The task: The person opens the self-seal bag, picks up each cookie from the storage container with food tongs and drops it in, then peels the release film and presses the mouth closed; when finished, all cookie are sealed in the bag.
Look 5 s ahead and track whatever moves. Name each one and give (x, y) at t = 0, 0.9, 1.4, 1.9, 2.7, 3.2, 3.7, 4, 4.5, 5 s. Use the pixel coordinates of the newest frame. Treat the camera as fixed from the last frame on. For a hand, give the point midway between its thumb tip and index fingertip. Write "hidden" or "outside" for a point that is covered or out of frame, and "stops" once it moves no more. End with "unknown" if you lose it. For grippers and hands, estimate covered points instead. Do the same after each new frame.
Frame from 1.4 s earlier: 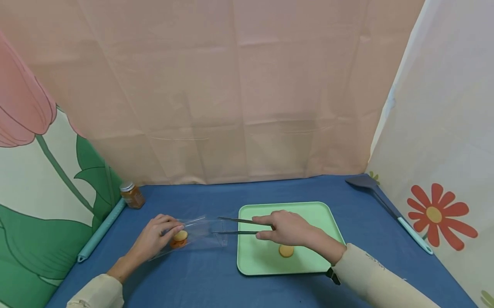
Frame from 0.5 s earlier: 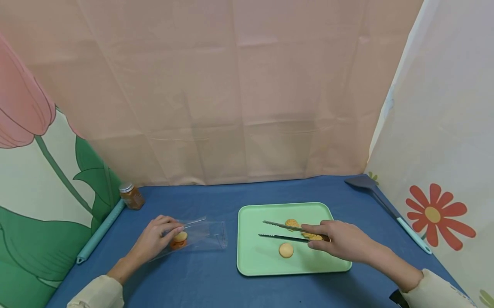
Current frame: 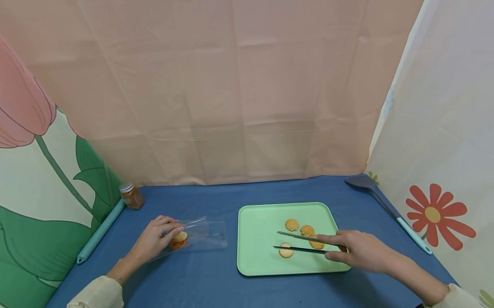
metal food tongs: (309, 244) (319, 254) (318, 254) (319, 253) (312, 246) (304, 243) (285, 239) (275, 237) (262, 236) (253, 235)
smooth pale round cookie: (286, 250) (286, 250) (286, 250) (286, 249) (281, 242) (272, 239) (255, 236) (245, 234) (232, 236) (224, 235)
right hand: (316, 247) (325, 257) (324, 256) (324, 255) (320, 249) (312, 246) (295, 242) (284, 239) (271, 238) (260, 237)

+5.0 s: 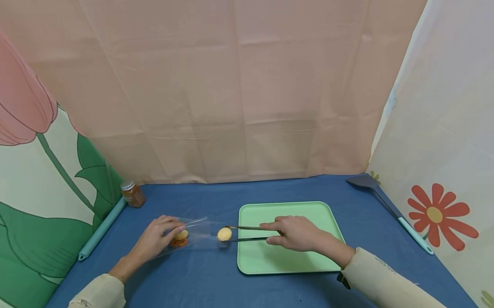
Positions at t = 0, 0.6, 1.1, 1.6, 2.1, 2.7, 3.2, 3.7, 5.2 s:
metal food tongs: (254, 234) (240, 234) (226, 233) (214, 233) (207, 234) (203, 234) (202, 234) (208, 235) (284, 237)
smooth pale round cookie: (225, 234) (212, 235) (197, 235) (187, 235) (179, 236) (176, 237) (175, 238) stops
right hand: (260, 236) (247, 235) (231, 234) (219, 235) (209, 235) (206, 235) (205, 235) (212, 236) (290, 240)

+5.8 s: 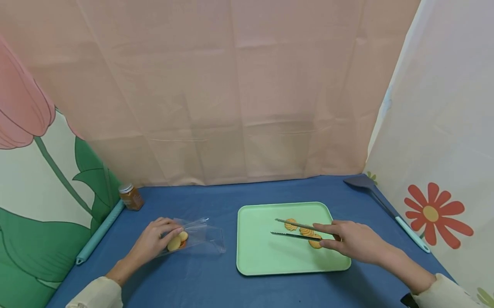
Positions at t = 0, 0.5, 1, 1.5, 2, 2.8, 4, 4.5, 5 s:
metal food tongs: (304, 232) (319, 230) (319, 230) (317, 230) (317, 230) (304, 228) (257, 240) (249, 239) (237, 239)
golden ridged cookie: (291, 224) (291, 224) (291, 224) (291, 224) (291, 224) (275, 222) (226, 241) (220, 241) (207, 240)
right hand: (311, 236) (324, 235) (325, 235) (323, 234) (323, 235) (310, 231) (264, 242) (255, 242) (243, 241)

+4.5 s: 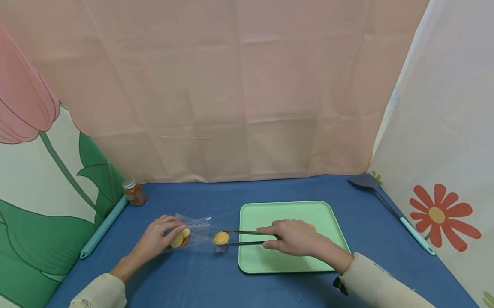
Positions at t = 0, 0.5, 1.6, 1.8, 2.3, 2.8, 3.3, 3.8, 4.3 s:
metal food tongs: (251, 238) (239, 237) (210, 235) (208, 235) (205, 235) (204, 235) (206, 236) (222, 238) (251, 238)
golden ridged cookie: (222, 239) (209, 238) (183, 237) (180, 237) (177, 239) (177, 238) (176, 243) stops
right hand: (257, 240) (245, 239) (214, 237) (211, 238) (206, 238) (206, 237) (210, 238) (228, 240) (257, 240)

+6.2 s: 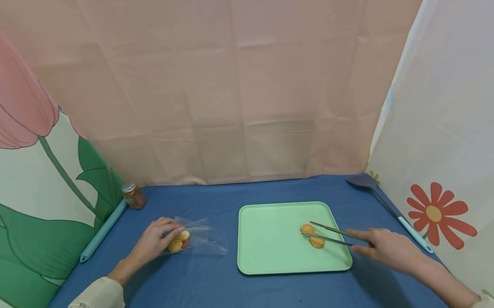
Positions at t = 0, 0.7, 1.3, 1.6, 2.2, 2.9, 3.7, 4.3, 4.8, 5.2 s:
metal food tongs: (338, 237) (337, 237) (335, 236) (329, 235) (312, 234) (287, 235) (258, 244) (254, 241) (256, 240) (258, 241)
golden swirl cookie: (307, 230) (307, 230) (305, 229) (298, 227) (282, 227) (257, 229) (228, 243) (224, 241) (227, 238) (229, 240)
right hand: (344, 243) (342, 243) (339, 242) (332, 241) (317, 238) (293, 237) (264, 246) stops

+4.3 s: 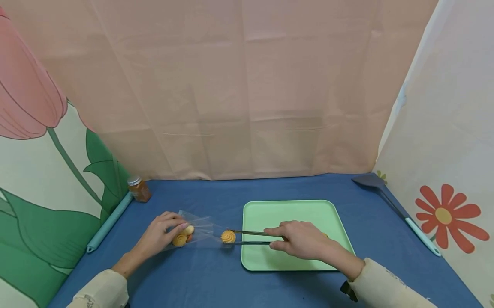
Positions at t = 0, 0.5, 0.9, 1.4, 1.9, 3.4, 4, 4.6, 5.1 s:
metal food tongs: (258, 238) (261, 237) (262, 238) (256, 236) (243, 236) (208, 233) (207, 235) (225, 236) (274, 232)
golden swirl cookie: (228, 237) (231, 234) (233, 236) (226, 235) (216, 236) (183, 233) (184, 236) stops
right hand: (264, 240) (266, 239) (267, 240) (262, 238) (249, 238) (211, 235) (210, 237) (232, 238) (281, 234)

